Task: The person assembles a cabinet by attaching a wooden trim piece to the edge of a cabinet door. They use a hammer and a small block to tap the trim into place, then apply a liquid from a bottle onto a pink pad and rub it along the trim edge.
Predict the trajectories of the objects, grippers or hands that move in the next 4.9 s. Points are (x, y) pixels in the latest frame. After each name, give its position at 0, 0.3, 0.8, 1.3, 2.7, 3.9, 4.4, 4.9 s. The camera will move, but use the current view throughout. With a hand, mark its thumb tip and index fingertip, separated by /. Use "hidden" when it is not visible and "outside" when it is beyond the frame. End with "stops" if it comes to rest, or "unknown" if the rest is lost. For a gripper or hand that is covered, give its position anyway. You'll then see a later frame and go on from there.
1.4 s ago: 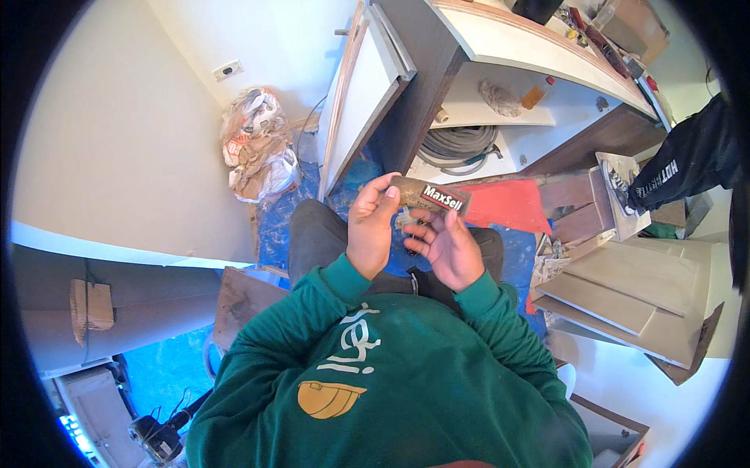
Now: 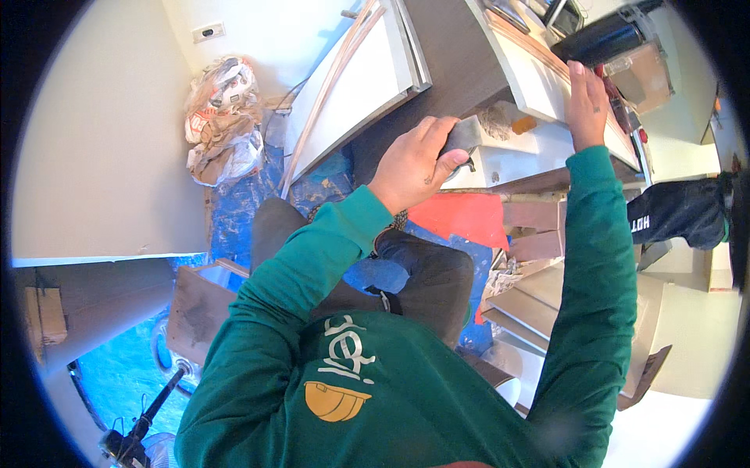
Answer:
dark flat MaxSell block: (461, 138) (456, 127) (453, 119) (344, 94) (303, 90) (424, 158) (419, 150) (444, 126)
left hand: (464, 154)/(454, 125) (466, 145)/(457, 106) (464, 140)/(455, 100) (326, 121)/(358, 75) (263, 91)/(297, 64) (446, 171)/(423, 138) (445, 164)/(419, 134) (473, 140)/(441, 107)
right hand: (575, 66)/(571, 65) (569, 68)/(563, 66) (562, 64)/(559, 62) (574, 70)/(573, 68) (622, 95)/(610, 90) (614, 94)/(597, 88) (577, 71)/(580, 77) (566, 71)/(570, 67)

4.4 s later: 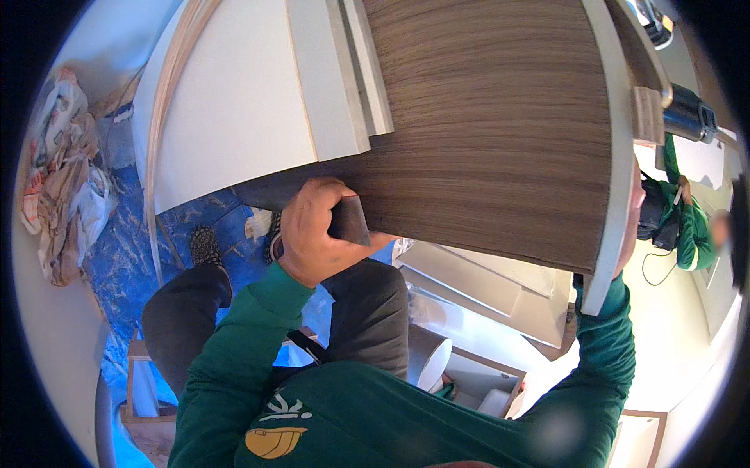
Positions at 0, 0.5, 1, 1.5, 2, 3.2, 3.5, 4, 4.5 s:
dark flat MaxSell block: (348, 220) (415, 226) (500, 232) (465, 293) (486, 323) (532, 206) (497, 191) (447, 167) (469, 163)
left hand: (389, 233)/(347, 197) (460, 245)/(418, 195) (520, 253)/(512, 200) (485, 282)/(487, 269) (472, 319)/(505, 295) (535, 240)/(541, 181) (522, 239)/(508, 175) (480, 214)/(458, 161) (503, 213)/(479, 162)
right hand: (646, 190)/(616, 141) (637, 185)/(614, 128) (638, 178)/(613, 127) (632, 178)/(612, 130) (630, 179)/(617, 131) (617, 167)/(608, 125) (617, 164)/(606, 121) (612, 155)/(603, 111) (604, 146)/(594, 102)

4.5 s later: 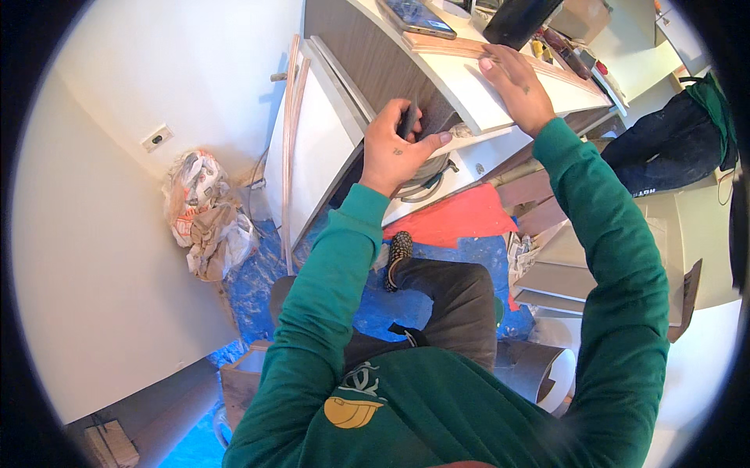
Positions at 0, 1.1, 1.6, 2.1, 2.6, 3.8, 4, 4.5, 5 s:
dark flat MaxSell block: (407, 121) (347, 270) (349, 275) (394, 277) (396, 305) (525, 87) (493, 63) (498, 57) (486, 57)
left hand: (448, 137)/(416, 119) (360, 271)/(350, 280) (357, 281)/(348, 283) (403, 279)/(401, 277) (403, 318)/(387, 315) (545, 72)/(520, 101) (508, 40)/(495, 75) (504, 35)/(495, 71) outside
right hand: (484, 64)/(488, 49) (489, 240)/(493, 214) (472, 294)/(480, 276) (471, 293)/(481, 275) (473, 294)/(480, 277) (472, 265)/(470, 265) (467, 238)/(464, 241) (424, 197)/(418, 198) (420, 183)/(415, 183)

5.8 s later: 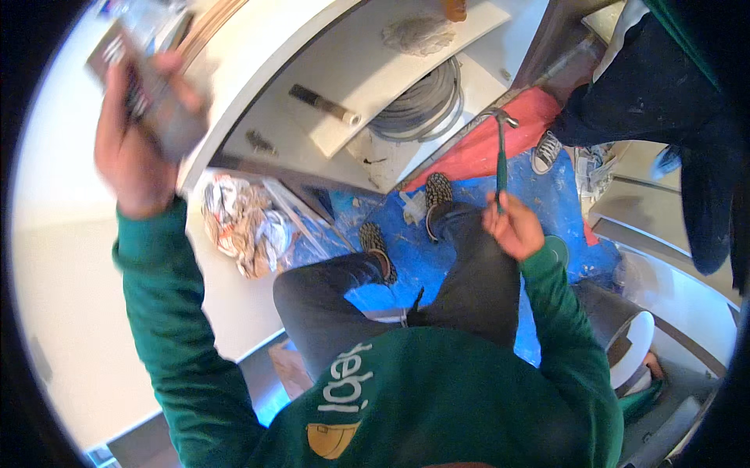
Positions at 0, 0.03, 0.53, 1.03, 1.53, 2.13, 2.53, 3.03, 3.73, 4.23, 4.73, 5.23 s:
dark flat MaxSell block: (146, 94) (148, 98) (195, 217) (331, 265) (375, 227) stops
claw hammer with green handle: (502, 158) (503, 172) (478, 307) (462, 298) (414, 233) (427, 164) (393, 211) (371, 195) (379, 202) (378, 210) (385, 177) (389, 173)
left hand: (112, 82)/(163, 62) (113, 82)/(163, 59) (173, 218)/(205, 196) (330, 256)/(341, 259) (382, 236)/(384, 246) stops
right hand: (504, 176)/(496, 176) (503, 200)/(494, 196) (476, 287)/(472, 284) (460, 281)/(464, 286) (394, 259)/(413, 260) (383, 188)/(396, 185) (362, 222)/(374, 209) (321, 226)/(367, 198) (343, 217)/(369, 191) (367, 220)/(363, 203) (337, 205)/(354, 170) (334, 201)/(357, 165)

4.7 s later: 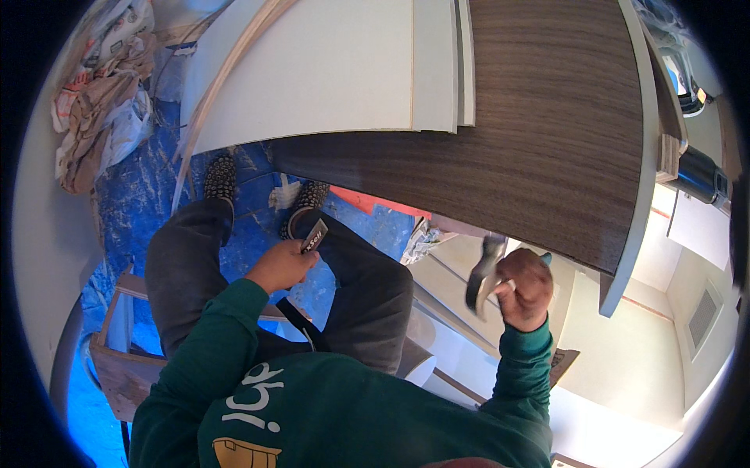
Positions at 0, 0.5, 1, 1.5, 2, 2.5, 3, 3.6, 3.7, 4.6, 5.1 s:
claw hammer with green handle: (489, 276) (493, 277) (514, 284) (512, 289) (471, 297) (393, 241) (387, 232) (429, 222) (430, 220) (333, 188) (310, 183)
right hand: (482, 291)/(497, 269) (485, 289)/(501, 269) (504, 298)/(516, 276) (509, 304)/(515, 278) (469, 291)/(470, 273) (418, 255)/(419, 245) (410, 239)/(419, 227) (445, 227)/(444, 216) (439, 227)/(438, 215) (348, 199)/(353, 189) (320, 194)/(325, 182)

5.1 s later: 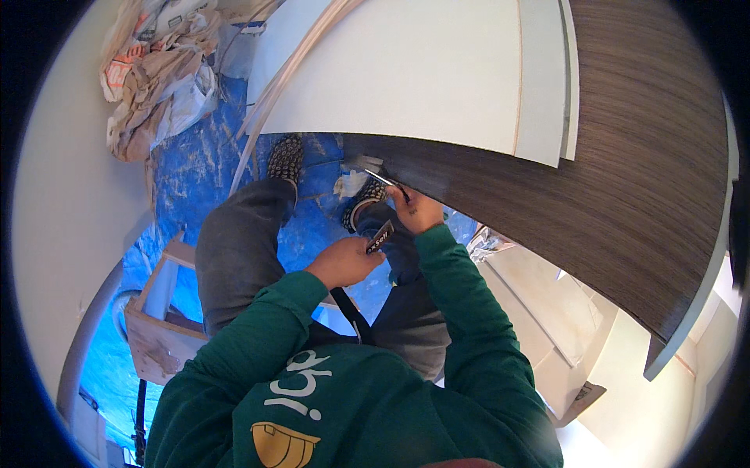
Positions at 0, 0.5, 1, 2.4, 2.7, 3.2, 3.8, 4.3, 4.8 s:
claw hammer with green handle: (381, 178) (414, 192) (503, 230) (631, 284) (639, 282) (636, 289) (658, 310) (662, 302) (627, 267)
right hand: (390, 190)/(396, 179) (432, 210)/(441, 197) (514, 243)/(518, 237) (616, 310)/(597, 298) (622, 306)/(602, 291) (620, 310)/(604, 296) (634, 321)/(627, 295) (636, 321)/(623, 297) (609, 288)/(594, 279)

